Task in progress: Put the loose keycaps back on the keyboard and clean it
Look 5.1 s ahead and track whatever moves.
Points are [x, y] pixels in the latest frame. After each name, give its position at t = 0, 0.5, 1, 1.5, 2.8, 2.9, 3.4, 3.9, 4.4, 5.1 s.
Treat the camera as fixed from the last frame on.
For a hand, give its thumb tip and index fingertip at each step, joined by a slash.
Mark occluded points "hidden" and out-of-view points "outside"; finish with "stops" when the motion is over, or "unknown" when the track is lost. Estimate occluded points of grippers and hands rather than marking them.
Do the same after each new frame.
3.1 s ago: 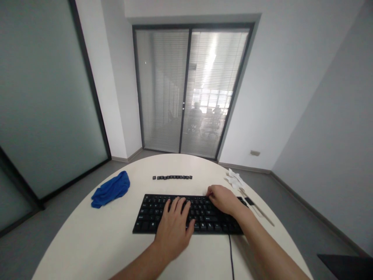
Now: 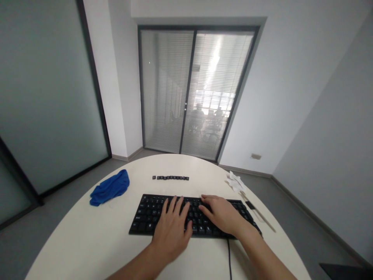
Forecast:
black keycap: [188, 179] [188, 179] [188, 180] [197, 196] [199, 198] [199, 198] [198, 197] hidden hidden hidden
black keycap: [184, 178] [184, 178] [184, 178] [184, 178] [184, 178] [184, 178] [184, 178] [184, 178] [184, 178] [194, 192]
right hand: [200, 205]/[200, 203] [195, 186]/[197, 188] [189, 181]/[189, 181] [198, 196]/[197, 194] [200, 198]/[197, 197] [200, 198]/[197, 198] [200, 199]/[198, 199] [197, 197]/[198, 203] [187, 181]/[186, 174] [193, 192]/[192, 192]

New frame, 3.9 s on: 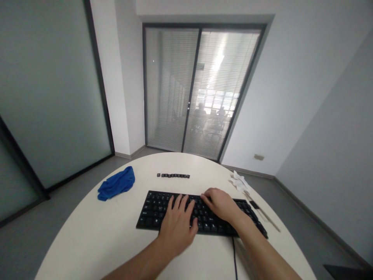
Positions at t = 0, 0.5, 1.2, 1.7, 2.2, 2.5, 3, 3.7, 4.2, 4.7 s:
black keycap: [188, 177] [188, 177] [199, 190] [199, 194] [200, 194] [200, 194] hidden hidden hidden hidden
black keycap: [185, 176] [185, 176] [185, 176] [185, 176] [185, 176] [185, 176] [185, 176] [185, 176] [186, 177] [193, 188]
right hand: [202, 195]/[203, 201] [191, 180]/[190, 173] [198, 190]/[197, 190] [199, 197]/[198, 196] [199, 195]/[197, 197] [201, 199]/[197, 195] [202, 201]/[197, 194] [195, 186]/[192, 179] [189, 180]/[187, 177] [193, 190]/[192, 188]

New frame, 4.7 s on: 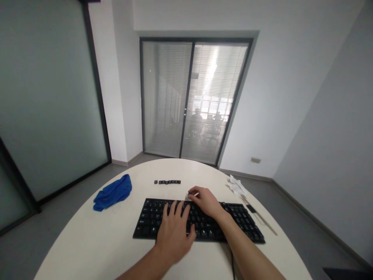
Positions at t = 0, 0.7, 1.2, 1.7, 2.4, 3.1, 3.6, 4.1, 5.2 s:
black keycap: [179, 182] [179, 182] [179, 182] [179, 182] [179, 182] [179, 182] [179, 182] [191, 194] [190, 201]
right hand: [190, 196]/[189, 193] [195, 199]/[191, 197] [193, 200]/[189, 199] [191, 202]/[188, 200] [189, 204]/[189, 207] [182, 190]/[179, 178] [181, 185]/[179, 181] [190, 195]/[189, 192] [191, 202]/[188, 199]

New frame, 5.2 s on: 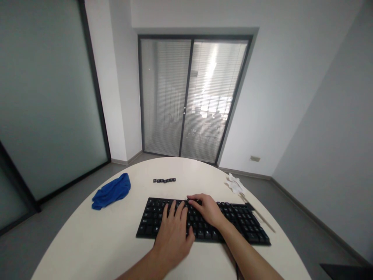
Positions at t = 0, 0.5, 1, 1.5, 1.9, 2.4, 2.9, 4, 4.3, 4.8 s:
black keycap: [174, 180] [174, 180] [174, 180] [174, 180] [174, 180] [174, 180] [184, 194] [185, 198] stops
left hand: [190, 226]/[188, 209] [190, 226]/[186, 207] [191, 225]/[179, 204] stops
right hand: [189, 201]/[187, 198] [189, 202]/[186, 201] [186, 212]/[184, 199] [185, 207]/[186, 204] [183, 188]/[182, 186] [175, 186]/[175, 179] [183, 198]/[182, 194] [186, 199]/[183, 199] stops

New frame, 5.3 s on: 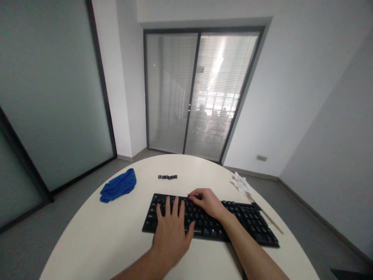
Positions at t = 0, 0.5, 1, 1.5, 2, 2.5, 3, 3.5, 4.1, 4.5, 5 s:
black keycap: [175, 177] [175, 177] [175, 177] [175, 177] [175, 177] [179, 178] [186, 183] [187, 193] [185, 196] [187, 195] [189, 193]
left hand: [191, 220]/[183, 202] [191, 221]/[184, 202] [192, 220]/[184, 201] [186, 213]/[177, 197] stops

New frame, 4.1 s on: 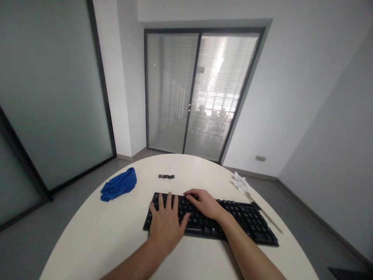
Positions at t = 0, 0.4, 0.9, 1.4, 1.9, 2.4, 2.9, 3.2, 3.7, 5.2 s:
right hand: [187, 196]/[183, 194] [188, 196]/[182, 191] [187, 195]/[186, 192] [188, 195]/[184, 193] [187, 195]/[183, 193] [186, 196]/[183, 194] [186, 197]/[184, 197] [189, 199]/[185, 198] [188, 200]/[187, 203] [177, 180]/[175, 178]

